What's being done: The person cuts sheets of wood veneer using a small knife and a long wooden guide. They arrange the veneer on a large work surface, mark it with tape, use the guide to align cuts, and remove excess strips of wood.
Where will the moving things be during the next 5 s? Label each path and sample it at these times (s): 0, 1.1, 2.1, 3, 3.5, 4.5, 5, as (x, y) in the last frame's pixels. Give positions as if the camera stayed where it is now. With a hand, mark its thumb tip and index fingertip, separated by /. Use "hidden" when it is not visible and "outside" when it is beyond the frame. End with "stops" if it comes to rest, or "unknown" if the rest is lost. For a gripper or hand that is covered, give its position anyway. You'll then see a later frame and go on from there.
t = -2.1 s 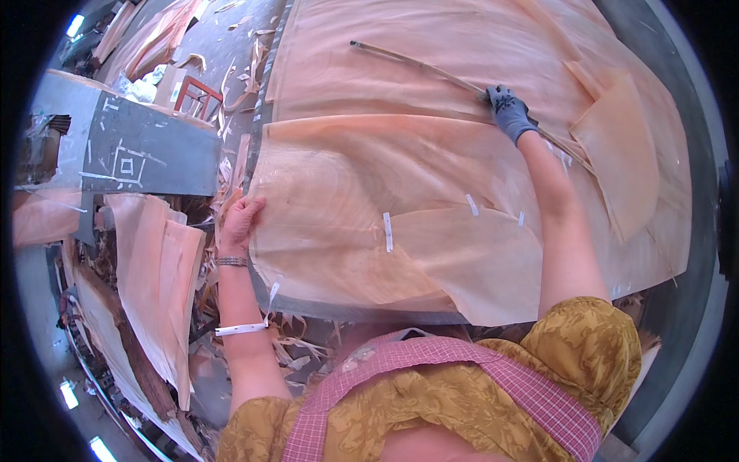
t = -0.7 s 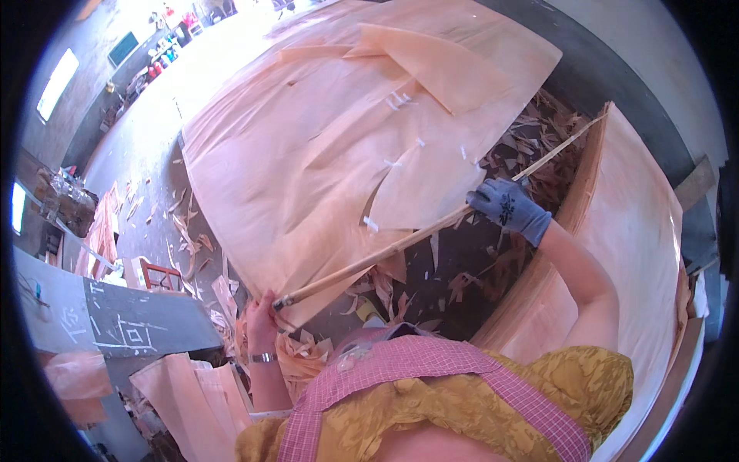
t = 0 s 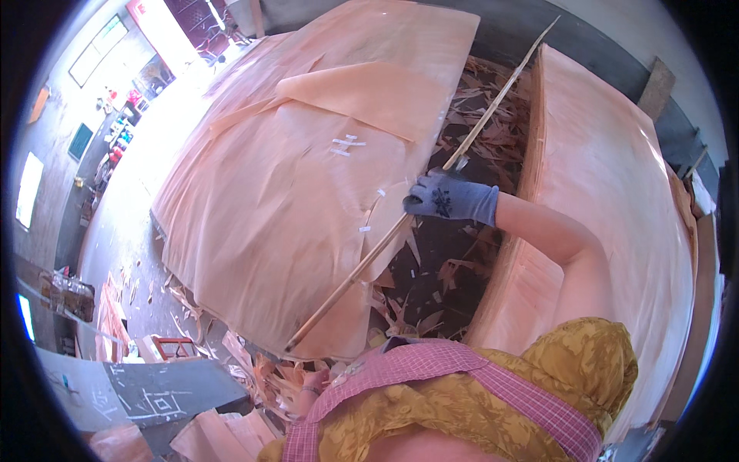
small dark knife: (457, 166) (644, 259) (437, 54) (432, 50) (429, 46) hidden hidden
large taped veneer sheet: (329, 185) (345, 128) (390, 74) (349, 134) (332, 147) (327, 166) (304, 195)
left hand: (328, 365)/(329, 368) (382, 158)/(366, 141) (343, 138)/(325, 139) (344, 204)/(350, 230) (309, 192)/(293, 212) (287, 217)/(276, 237) (266, 334)/(264, 352)
right hand: (422, 205)/(417, 204) (627, 275)/(631, 273) (439, 57)/(433, 50) (431, 51)/(427, 47) (428, 47)/(424, 42) (430, 37)/(426, 32) (454, 46)/(447, 44)

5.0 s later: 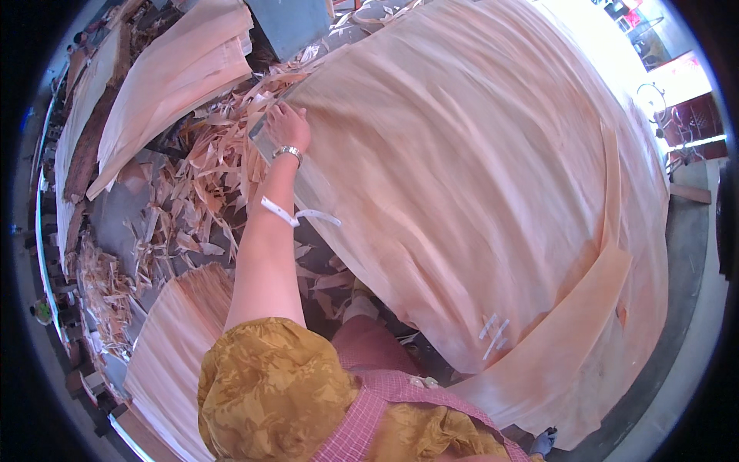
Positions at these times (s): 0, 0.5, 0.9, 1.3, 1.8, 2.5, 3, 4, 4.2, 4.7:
small dark knife: hidden hidden hidden hidden hidden (553, 392) (540, 380) (559, 410) (592, 402) (597, 402)
large taped veneer sheet: (479, 225) (473, 215) (472, 222) (471, 216) (469, 215) (472, 219) (514, 273) (608, 383) stops
L-shaped veneer piece: (566, 341) (566, 341) (566, 341) (566, 341) (566, 341) (566, 341) (537, 350) (537, 360) (555, 374) (605, 346)
left hand: (302, 111)/(279, 103) (297, 106)/(281, 102) (299, 105)/(285, 99) (299, 99)/(288, 95) (289, 88)/(283, 91) (230, 141)/(230, 145) (258, 111)/(251, 103) (494, 361)/(495, 351) (521, 387)/(517, 381) (593, 382)/(588, 378)
right hand: (546, 436)/(554, 428) (546, 404)/(553, 402) (539, 408)/(547, 406) (539, 404)/(544, 404) (541, 406)/(547, 405) (551, 392)/(559, 389) (532, 371)/(556, 374) (557, 413)/(560, 414) (590, 404)/(596, 404) (593, 392)/(610, 384)

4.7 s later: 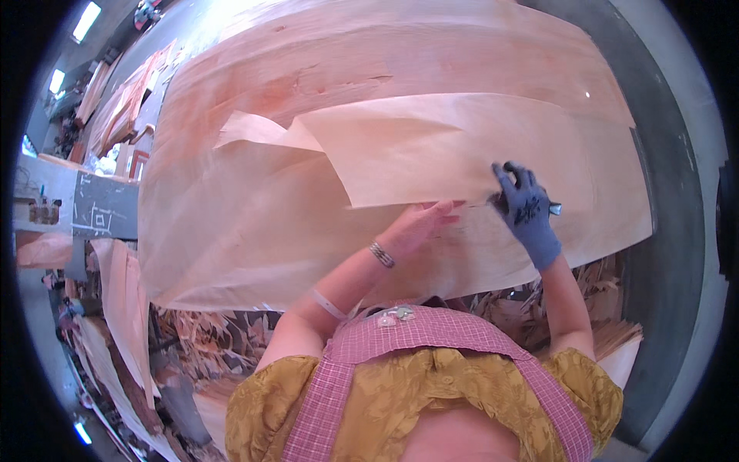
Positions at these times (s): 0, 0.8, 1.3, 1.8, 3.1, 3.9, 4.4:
small dark knife: (520, 203) (564, 226) (571, 258) (569, 211) (657, 240) (701, 205) (662, 239)
large taped veneer sheet: (387, 208) (464, 224) (463, 257) (496, 216) stops
L-shaped veneer piece: (427, 150) (459, 154) (459, 154) (477, 171) (582, 177) (620, 163) (590, 205)
left hand: (449, 202)/(459, 199) (430, 238)/(416, 208) (438, 277)/(424, 247) (403, 207)/(405, 214) (547, 153)/(534, 172) (500, 115)/(499, 117) (470, 216)/(464, 216)
right hand: (491, 202)/(498, 166) (564, 220)/(574, 208) (570, 255)/(578, 242) (555, 212)/(552, 202) (657, 239)/(656, 232) (700, 202)/(701, 195) (663, 240)/(661, 231)

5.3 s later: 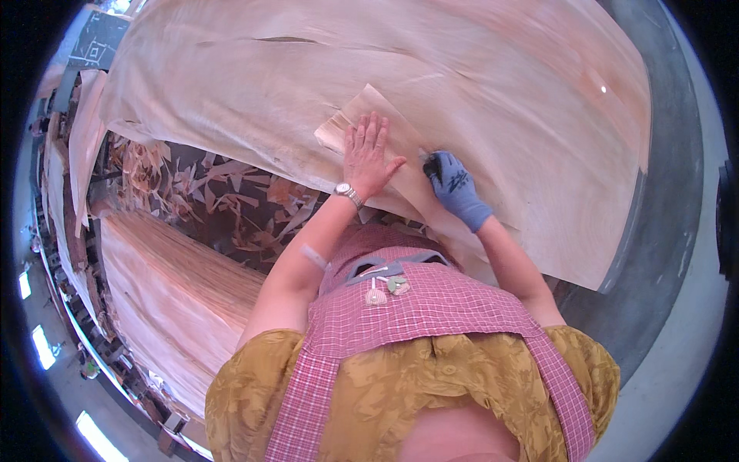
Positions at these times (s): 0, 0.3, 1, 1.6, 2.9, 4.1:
small dark knife: (428, 162) (429, 163) (373, 144) (462, 164) (458, 198) (508, 93)
L-shaped veneer piece: (416, 179) (411, 180) (410, 166) (427, 186) (418, 194) (386, 217)
small veneer patch: hidden hidden hidden hidden (412, 135) (416, 157)
left hand: (402, 157)/(386, 117) (385, 147)/(370, 112) (356, 125)/(361, 109) (381, 136)/(358, 100) (380, 138)/(362, 99) (382, 136)/(345, 88)
right hand: (431, 170)/(433, 160) (432, 169)/(434, 155) (386, 161)/(385, 151) (474, 174)/(469, 165) (459, 207)/(468, 196) (507, 97)/(513, 99)

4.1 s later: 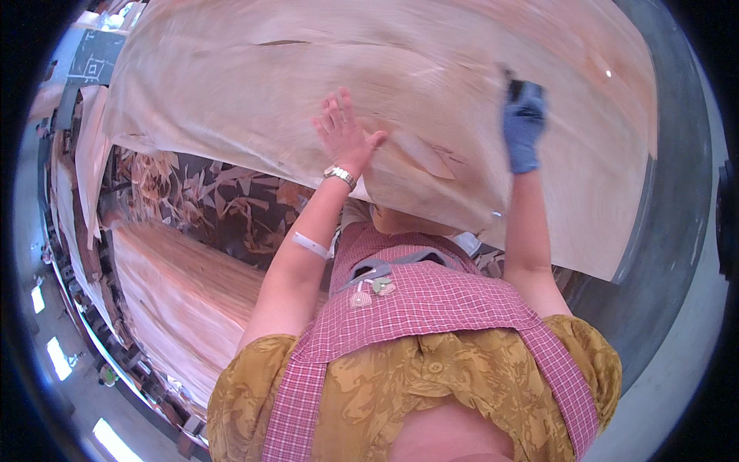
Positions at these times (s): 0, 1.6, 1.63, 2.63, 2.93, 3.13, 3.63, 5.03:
small dark knife: (512, 83) (421, 117) (416, 116) (473, 159) (469, 185) (469, 187) (383, 124) (302, 180)
small veneer patch: (421, 154) hidden hidden (414, 148) (406, 148) stops
white tape strip: hidden (392, 118) (390, 116) (441, 162) (451, 190) hidden hidden hidden
left hand: (385, 134)/(344, 88) (385, 137)/(378, 123) (384, 137)/(379, 124) (389, 136)/(397, 117) (441, 209)/(449, 179) (441, 214)/(448, 181) (383, 185)/(357, 148) (307, 57)/(285, 37)
right hand: (511, 87)/(517, 89) (403, 125)/(399, 127) (401, 125)/(397, 127) (460, 167)/(455, 169) (458, 189)/(455, 191) (465, 190)/(471, 192) (378, 141)/(386, 136) (293, 215)/(300, 218)

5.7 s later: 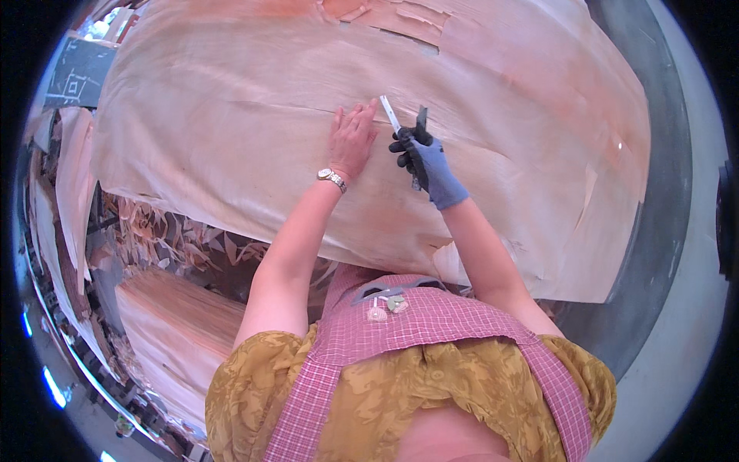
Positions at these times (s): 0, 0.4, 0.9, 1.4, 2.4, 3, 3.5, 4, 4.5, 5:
small dark knife: (420, 129) (413, 135) (407, 129) (449, 140) (540, 213) (548, 198) (539, 222) (573, 232) (475, 312) (534, 280)
large taped veneer sheet: (375, 156) (375, 156) (375, 156) (375, 156) (376, 158) (352, 151) (353, 161) (394, 174) (383, 148) (413, 161)
white tape strip: (390, 114) (385, 121) (384, 118) (364, 178) stops
left hand: (377, 132)/(379, 107) (383, 129)/(388, 118) (383, 147)/(391, 129) (376, 142)/(382, 116) (316, 139)/(302, 109) (256, 67)/(237, 52) (239, 95)/(219, 77) (222, 92)/(209, 78) (207, 207)/(189, 206) (217, 217)/(195, 205)
right hand: (408, 134)/(401, 137) (399, 136)/(395, 145) (402, 135)/(410, 144) (453, 153)/(462, 145) (539, 217)/(549, 208) (548, 200)/(558, 192) (536, 223)/(549, 216) (567, 232)/(574, 228) (480, 309)/(479, 310) (537, 279)/(531, 283)

